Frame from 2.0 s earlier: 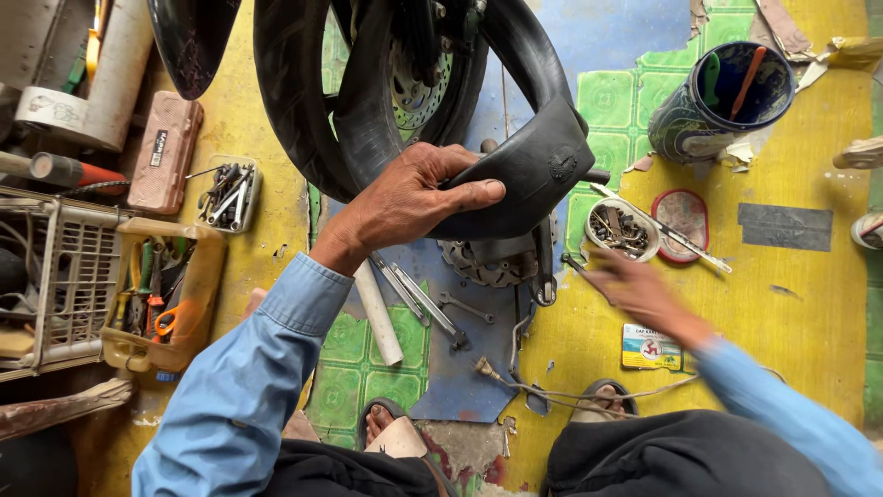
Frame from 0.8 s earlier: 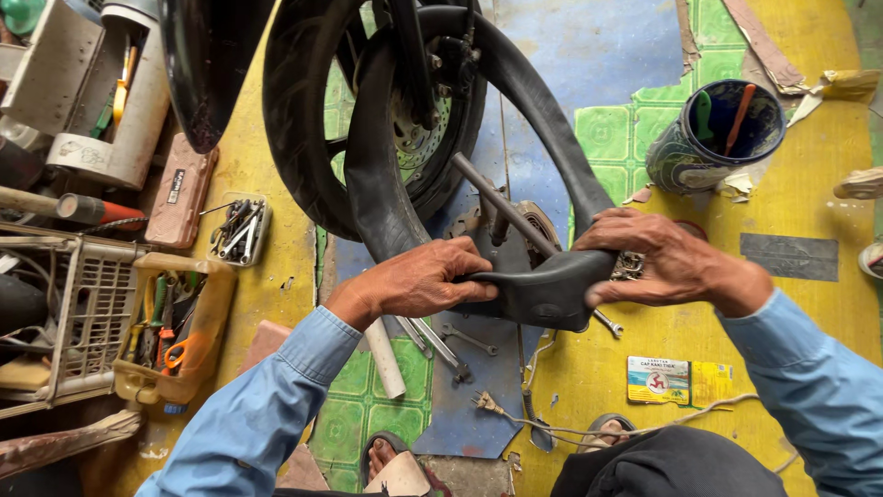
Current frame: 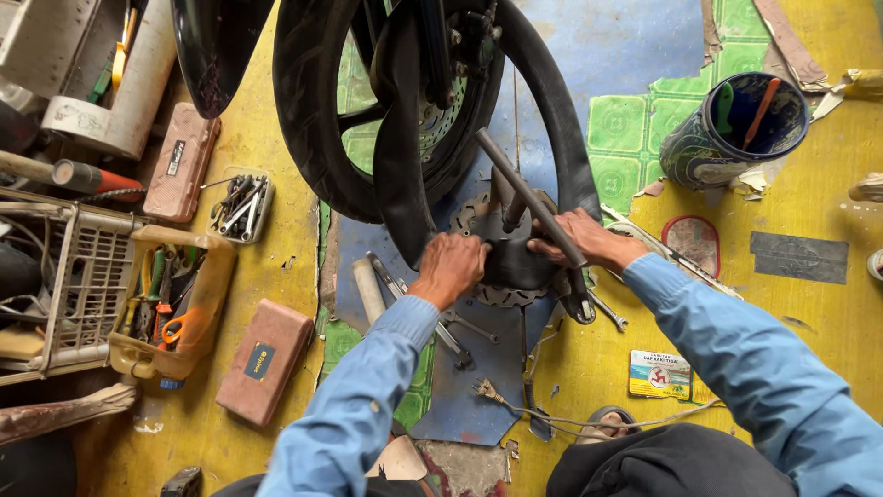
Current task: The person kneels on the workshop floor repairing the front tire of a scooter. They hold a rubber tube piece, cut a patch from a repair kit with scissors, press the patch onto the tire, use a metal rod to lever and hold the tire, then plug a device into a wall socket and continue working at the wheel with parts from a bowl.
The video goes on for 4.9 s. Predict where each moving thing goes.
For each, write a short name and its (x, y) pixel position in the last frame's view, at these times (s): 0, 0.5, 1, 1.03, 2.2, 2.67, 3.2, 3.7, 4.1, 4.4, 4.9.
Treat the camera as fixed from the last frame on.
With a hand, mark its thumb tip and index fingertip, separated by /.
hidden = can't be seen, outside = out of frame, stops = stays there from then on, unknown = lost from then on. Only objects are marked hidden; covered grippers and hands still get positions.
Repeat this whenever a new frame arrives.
black rubber inner tube: (513, 262) (511, 251) (508, 249) (511, 249) (513, 252) (515, 250) (512, 249) (496, 261) (503, 255) (529, 241) (508, 249)
metal T-handle of the patch press: (528, 196) (528, 196) (528, 196) (528, 196) (523, 201) (519, 202) hidden hidden hidden (512, 204) (530, 191)
left hand: (489, 246)/(473, 257) (484, 228)/(474, 231) (487, 226)/(475, 226) (486, 226)/(475, 227) (489, 226)/(480, 221) (489, 226)/(480, 221) (491, 219)/(483, 211) (491, 222)/(483, 214) (487, 225)/(478, 214) (493, 226)/(481, 219) (492, 226)/(483, 220)
right hand: (517, 245)/(542, 239) (519, 221)/(530, 217) (524, 240)/(526, 188) (530, 222)/(531, 181) (488, 151)/(529, 140) (460, 168)/(502, 152) (443, 191)/(483, 190) (472, 216)/(528, 215) (454, 206)/(502, 207) (489, 152)/(551, 169) (513, 163)/(551, 153)

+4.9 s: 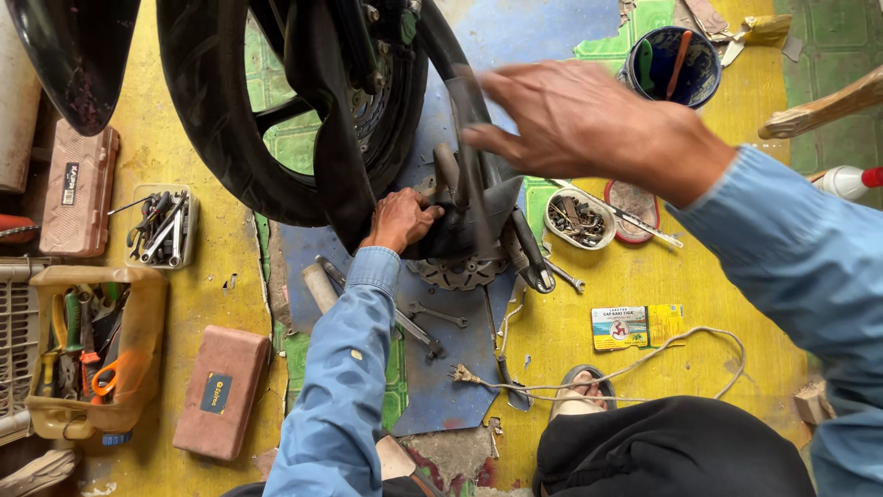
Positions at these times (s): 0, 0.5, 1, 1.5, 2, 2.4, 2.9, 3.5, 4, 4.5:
black rubber inner tube: (462, 232) (475, 224) (464, 228) (476, 216) stops
red-rimmed oval lid: (632, 208) (632, 208) (632, 208) (632, 208) (632, 208) (647, 199) (673, 192) (676, 205) stops
white hacksaw blade: (617, 213) (617, 213) (617, 213) (617, 213) (617, 213) (612, 206) (626, 201) (646, 229) stops
white bowl of bolts and small parts: (578, 218) (578, 218) (578, 218) (578, 218) (578, 218) (578, 218) (578, 218) (580, 217) (597, 226) (595, 224)
left hand: (443, 211)/(432, 206) (444, 210)/(432, 206) (444, 205)/(434, 200) (446, 204)/(429, 197) (481, 262)/(478, 249) (549, 292)/(546, 276) (578, 294)/(577, 278) (581, 344)/(558, 337) (516, 337)/(493, 332) (327, 316)/(302, 296)
right hand: (454, 145)/(492, 130) (523, 195)/(512, 163) (467, 202)/(480, 172) (496, 223)/(494, 184) (597, 249)/(594, 235) (629, 204)/(663, 192) (675, 196)/(690, 180) (584, 246)/(612, 189) (595, 256)/(628, 198) (598, 252)/(608, 209)

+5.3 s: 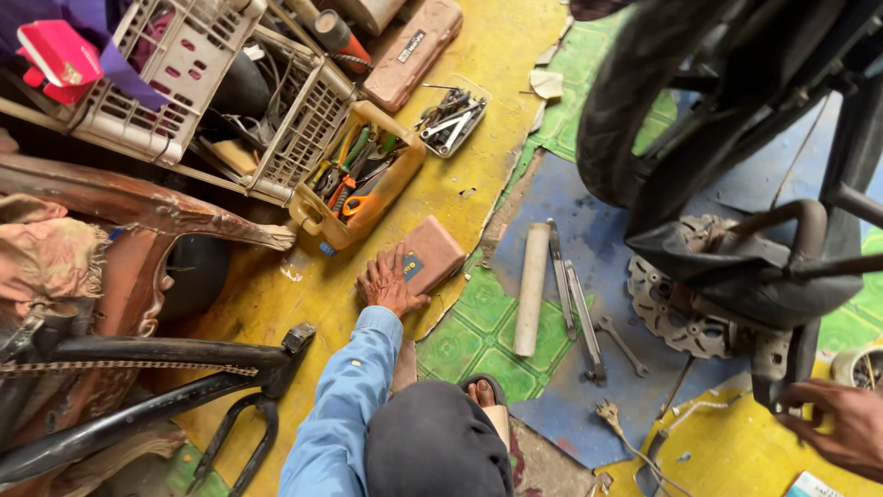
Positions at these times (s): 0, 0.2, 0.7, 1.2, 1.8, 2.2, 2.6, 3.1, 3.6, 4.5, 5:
black rubber patch piece: hidden hidden hidden hidden (510, 260) (546, 262) (579, 307) outside (809, 444) stops
orange-handled scissors: (362, 202) (362, 202) (362, 202) (362, 202) (362, 202) (358, 194) (337, 184) (538, 314) outside outside outside
left hand: (431, 303)/(402, 238) (433, 297)/(400, 237) (361, 195)/(358, 185) (364, 160)/(362, 161) (473, 245)/(475, 250) (355, 191)/(340, 177) (336, 180)/(329, 180) (552, 315)/(543, 298) outside outside outside
right hand: (770, 417)/(777, 402) (703, 395)/(699, 372) (603, 339)/(602, 325) (582, 333)/(581, 324) (488, 260)/(493, 260) (535, 267)/(531, 266) (588, 314)/(584, 320) outside outside outside outside

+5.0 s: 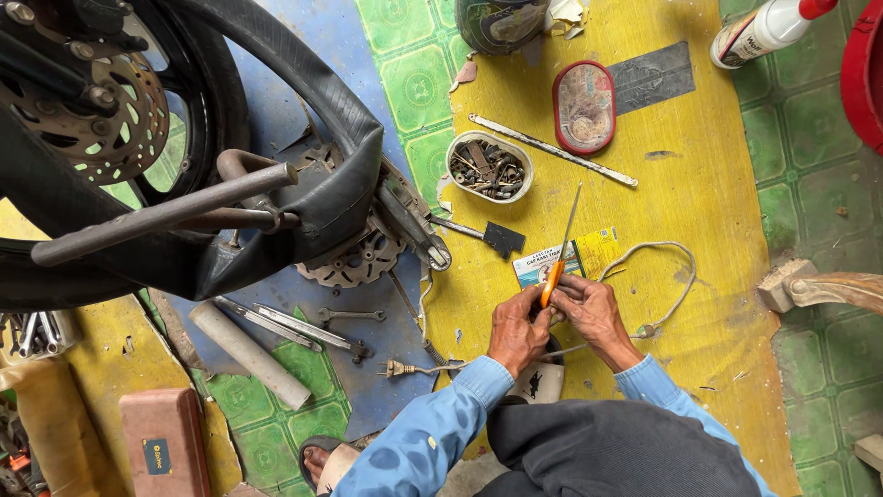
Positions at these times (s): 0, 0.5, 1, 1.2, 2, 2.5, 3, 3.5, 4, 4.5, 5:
black rubber patch piece: (504, 239) (512, 236) (511, 237) (482, 217) (454, 228) (457, 232) (453, 234) (454, 234) (458, 239) stops
orange-handled scissors: (557, 269) (570, 291) (569, 297) (548, 286) (507, 291) (496, 289) (490, 292) stops
left hand: (553, 309)/(547, 293) (496, 253)/(502, 225) (508, 246)/(499, 237) (487, 230)/(484, 224) (447, 235)/(451, 241) (452, 237)/(456, 244) (444, 240)/(450, 245) (446, 242)/(449, 246) (450, 246)/(451, 255) (450, 249)/(449, 260) (447, 247)/(448, 253)
right hand: (550, 292)/(548, 277) (559, 317)/(568, 310) (560, 319)/(564, 303) (547, 308)/(548, 289) (510, 316)/(513, 296) (501, 313)/(508, 295) (495, 315)/(502, 297) (490, 317)/(500, 298) (489, 321)/(502, 299) (484, 322)/(502, 303) (486, 320)/(501, 309)

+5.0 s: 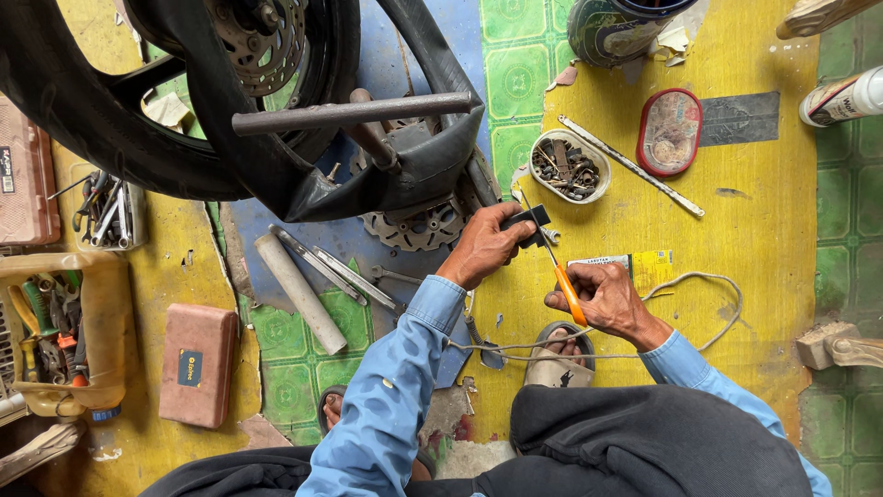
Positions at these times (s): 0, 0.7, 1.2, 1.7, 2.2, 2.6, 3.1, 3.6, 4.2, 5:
black rubber patch piece: (528, 224) (538, 226) (512, 210) (528, 210) (530, 199) (531, 196) (529, 199) (528, 210) (532, 221) (528, 231)
orange-handled scissors: (561, 276) (563, 277) (586, 282) (579, 285) (568, 274) (562, 269) (563, 274) (560, 280) (559, 284) (557, 290)
left hand: (531, 223)/(529, 230) (538, 222)/(538, 232) (522, 211)/(519, 201) (526, 218)/(503, 186) (527, 206)/(521, 203) (527, 203)/(522, 200) (528, 213)/(521, 202) (532, 228)/(524, 214) (532, 239)/(525, 224) (529, 250)/(515, 231)
right hand: (548, 301)/(562, 296) (548, 299)/(563, 296) (575, 309)/(576, 291) (571, 311)/(581, 305) (560, 298)/(565, 293) (553, 293)/(560, 286) (553, 296)/(561, 297) (552, 303)/(560, 302) (554, 310)/(560, 306) (549, 317)/(561, 312)

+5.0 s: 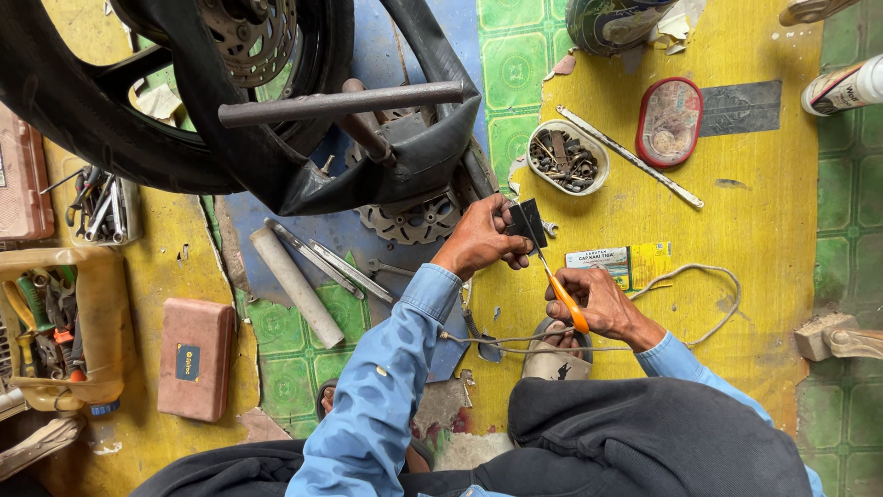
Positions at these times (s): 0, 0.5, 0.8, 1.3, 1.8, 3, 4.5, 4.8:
black rubber patch piece: (526, 224) (516, 197) (516, 192) (522, 197) (514, 195) (526, 207) (547, 205) (559, 215)
orange-handled scissors: (555, 283) (574, 277) (560, 276) (548, 262) (547, 261) (559, 261) (742, 207) (750, 208)
left hand: (527, 242)/(512, 224) (523, 215)/(524, 210) (520, 198)/(528, 202) (528, 203)/(537, 204) (519, 201)/(535, 200) (532, 209)/(532, 208) (556, 206)/(552, 206) (566, 215)/(562, 215)
right hand: (547, 310)/(559, 305) (564, 308)/(565, 294) (553, 298)/(552, 286) (535, 280)/(541, 275) (534, 281)/(540, 273) (548, 282)/(553, 277) (712, 212)/(724, 210) (584, 221)/(582, 214)

